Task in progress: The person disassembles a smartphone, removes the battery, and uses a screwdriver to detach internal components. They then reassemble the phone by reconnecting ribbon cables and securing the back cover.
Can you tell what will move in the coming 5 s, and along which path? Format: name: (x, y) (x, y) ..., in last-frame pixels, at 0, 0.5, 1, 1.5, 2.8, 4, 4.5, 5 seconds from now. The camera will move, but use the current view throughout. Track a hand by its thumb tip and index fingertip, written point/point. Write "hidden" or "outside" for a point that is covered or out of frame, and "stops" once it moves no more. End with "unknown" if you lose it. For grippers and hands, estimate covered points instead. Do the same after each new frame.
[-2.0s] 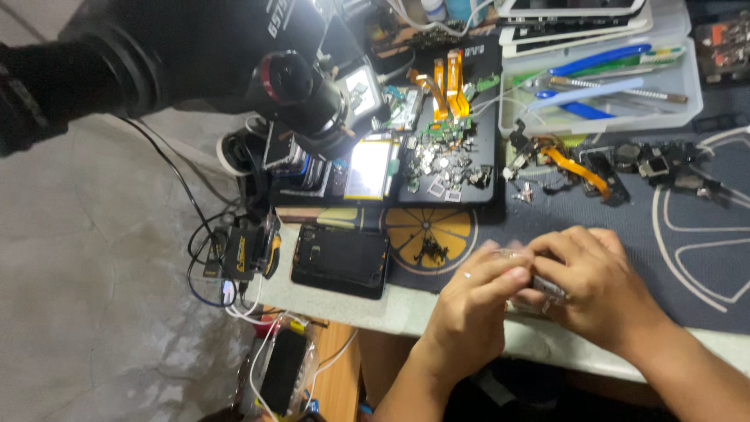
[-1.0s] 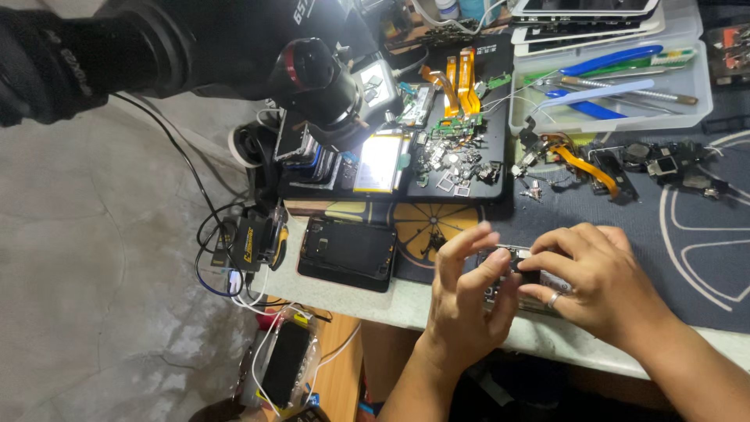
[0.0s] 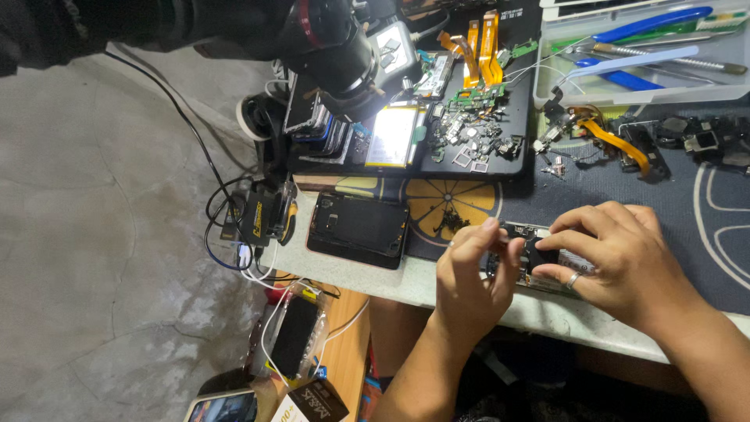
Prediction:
opened smartphone with exposed battery: (555, 260) (549, 256) (549, 257) (540, 256) (549, 257) (554, 255) (548, 252) (548, 253)
red-capped precision screwdriver: (504, 240) (481, 236) (489, 239) (447, 258) (486, 244) (482, 241) stops
left hand: (521, 236)/(492, 221) (493, 241)/(449, 220) (504, 236)/(457, 219) (452, 259)/(421, 243) (482, 251)/(473, 236) (510, 253)/(468, 220) (500, 247)/(458, 220) (491, 239)/(464, 222)
right hand: (536, 275)/(547, 246) (539, 268)/(544, 251) (548, 265)/(552, 251) (537, 268)/(546, 247) (533, 290)/(534, 234) stops

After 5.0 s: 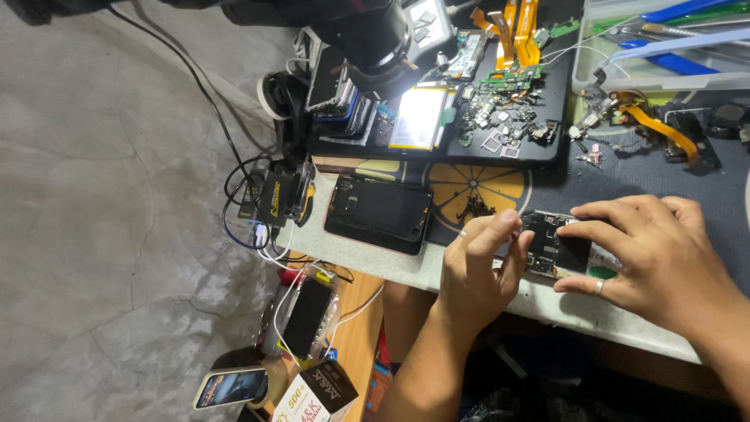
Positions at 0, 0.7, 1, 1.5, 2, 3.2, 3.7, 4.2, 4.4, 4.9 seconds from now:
red-capped precision screwdriver: (516, 234) (503, 228) (497, 227) (505, 230) (477, 251) (480, 251) (485, 253) (514, 260) (501, 253) (505, 252)
left hand: (528, 233)/(505, 213) (517, 233)/(464, 206) (504, 230)/(461, 203) (512, 237)/(468, 204) (485, 256)/(441, 240) (491, 254)/(452, 238) (496, 252)/(467, 239) (520, 263)/(503, 249) (513, 258)/(497, 242) (524, 260)/(503, 230)
right hand: (565, 288)/(571, 230) (571, 268)/(577, 249) (581, 260)/(585, 241) (572, 264)/(570, 237) (563, 279)/(561, 230) stops

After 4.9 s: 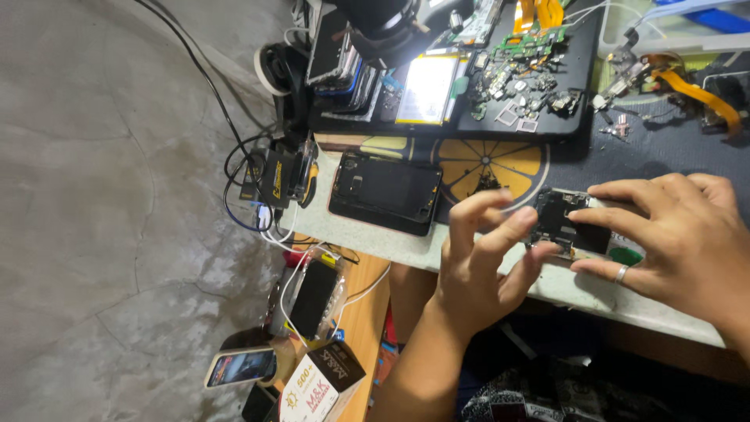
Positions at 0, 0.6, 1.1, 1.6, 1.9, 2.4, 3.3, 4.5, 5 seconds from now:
red-capped precision screwdriver: (526, 234) (529, 221) (531, 228) (497, 227) (500, 203) (519, 207) (505, 226) (539, 233) (594, 258)
left hand: (545, 243)/(526, 211) (528, 242)/(540, 219) (528, 236)/(532, 216) (509, 219)/(467, 198) (512, 207)/(460, 181) (526, 207)/(477, 182) (514, 232)/(472, 214) (549, 236)/(522, 220) (588, 267)/(613, 259)
right hand: (579, 264)/(579, 212) (578, 264)/(578, 213) (578, 265)/(575, 214) (573, 265)/(579, 213) (590, 256)/(591, 215) (608, 238)/(609, 218) (582, 263)/(582, 212) (586, 269)/(585, 217) (600, 269)/(584, 215)

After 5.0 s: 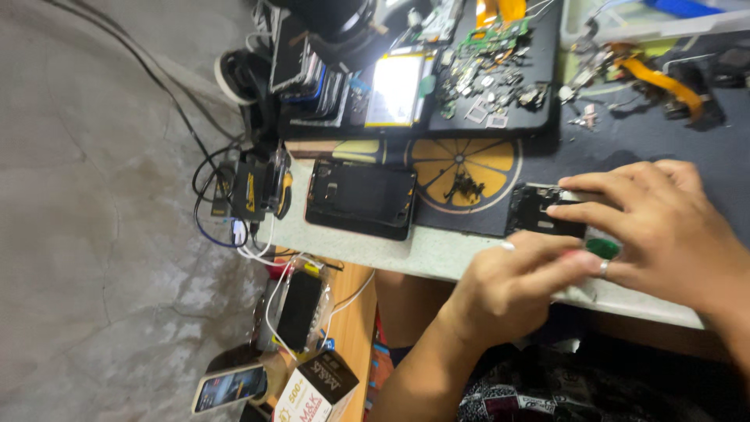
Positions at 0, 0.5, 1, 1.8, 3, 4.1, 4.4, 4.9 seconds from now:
red-capped precision screwdriver: (571, 257) (544, 242) hidden hidden (545, 242) (492, 214) (500, 217) (474, 213)
left hand: (566, 266)/(588, 258) (571, 243)/(548, 233) (577, 246)/(555, 238) (574, 243)/(559, 229) (554, 250)/(536, 238) (496, 220)/(453, 195) (505, 221)/(464, 197) (471, 217)/(431, 202)
right hand: (580, 262)/(560, 209) (574, 261)/(561, 210) (569, 263)/(563, 213) (566, 264)/(562, 212) (567, 263)/(563, 208) (586, 240)/(581, 221) (577, 242)/(576, 216) (574, 237)/(581, 195)

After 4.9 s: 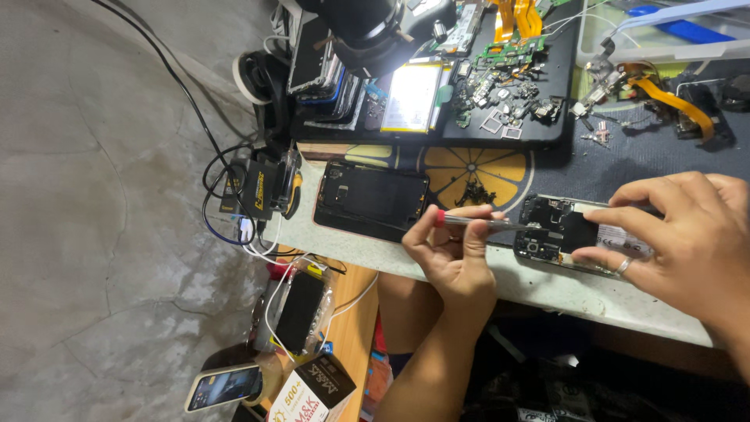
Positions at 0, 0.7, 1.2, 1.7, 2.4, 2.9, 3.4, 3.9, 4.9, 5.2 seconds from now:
opened smartphone with exposed battery: (582, 236) (577, 237) (578, 236) (580, 232) (606, 225) (613, 222) (611, 220) (616, 224) (637, 232) (644, 232)
red-capped precision screwdriver: (483, 223) (479, 225) (477, 226) (477, 227) (484, 209) (526, 182) (532, 184) (530, 181) (575, 188) (596, 181)
left hand: (480, 226)/(440, 210) (476, 229)/(435, 211) (471, 230)/(431, 213) (469, 231)/(429, 216) (485, 218)/(442, 203) (533, 193)/(503, 171) (543, 196)/(520, 172) (541, 187)/(515, 167) (579, 202)/(564, 172) (597, 185)/(588, 159)
right hand: (581, 251)/(590, 209) (594, 236)/(594, 227) (597, 238)/(595, 228) (594, 227)/(601, 226) (622, 222)/(632, 221) (628, 225)/(636, 222) (624, 225)/(632, 222) (633, 224)/(640, 215) (589, 192)/(588, 176) (593, 188)/(590, 172)

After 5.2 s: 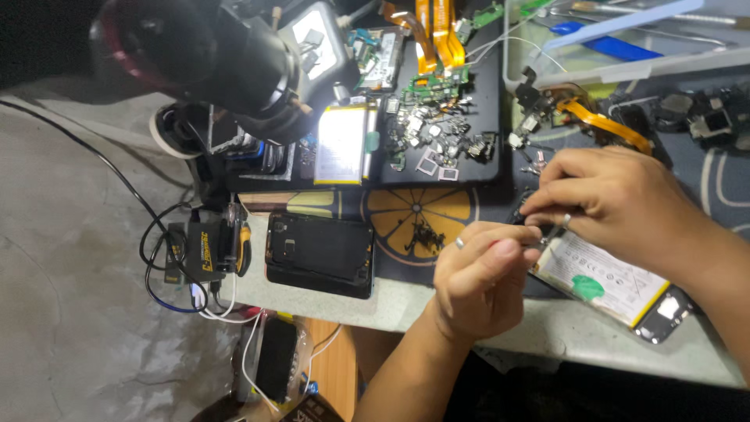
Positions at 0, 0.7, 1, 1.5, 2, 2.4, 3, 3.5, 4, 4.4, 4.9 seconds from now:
red-capped precision screwdriver: (527, 247) (507, 231) (465, 215) (459, 209) (456, 207) (455, 209) (455, 206) (440, 261) (456, 264) (524, 266) (509, 245)
left hand: (534, 241)/(511, 235) (510, 233)/(468, 218) (460, 217)/(414, 200) (459, 209)/(416, 194) (456, 204)/(415, 191) (457, 205)/(417, 192) (450, 202)/(412, 186) (449, 259)/(403, 256) (474, 261)/(439, 264) (521, 279)/(529, 279) (530, 269)/(523, 258)
right hand: (539, 220)/(534, 204) (547, 216)/(535, 203) (570, 229)/(547, 214) (595, 236)/(564, 224) (598, 232)/(572, 226) (607, 237)/(579, 225) (611, 235)/(595, 230) (600, 234)/(590, 228) (599, 239)/(578, 229) (600, 236)/(583, 231) (587, 236)/(580, 232)

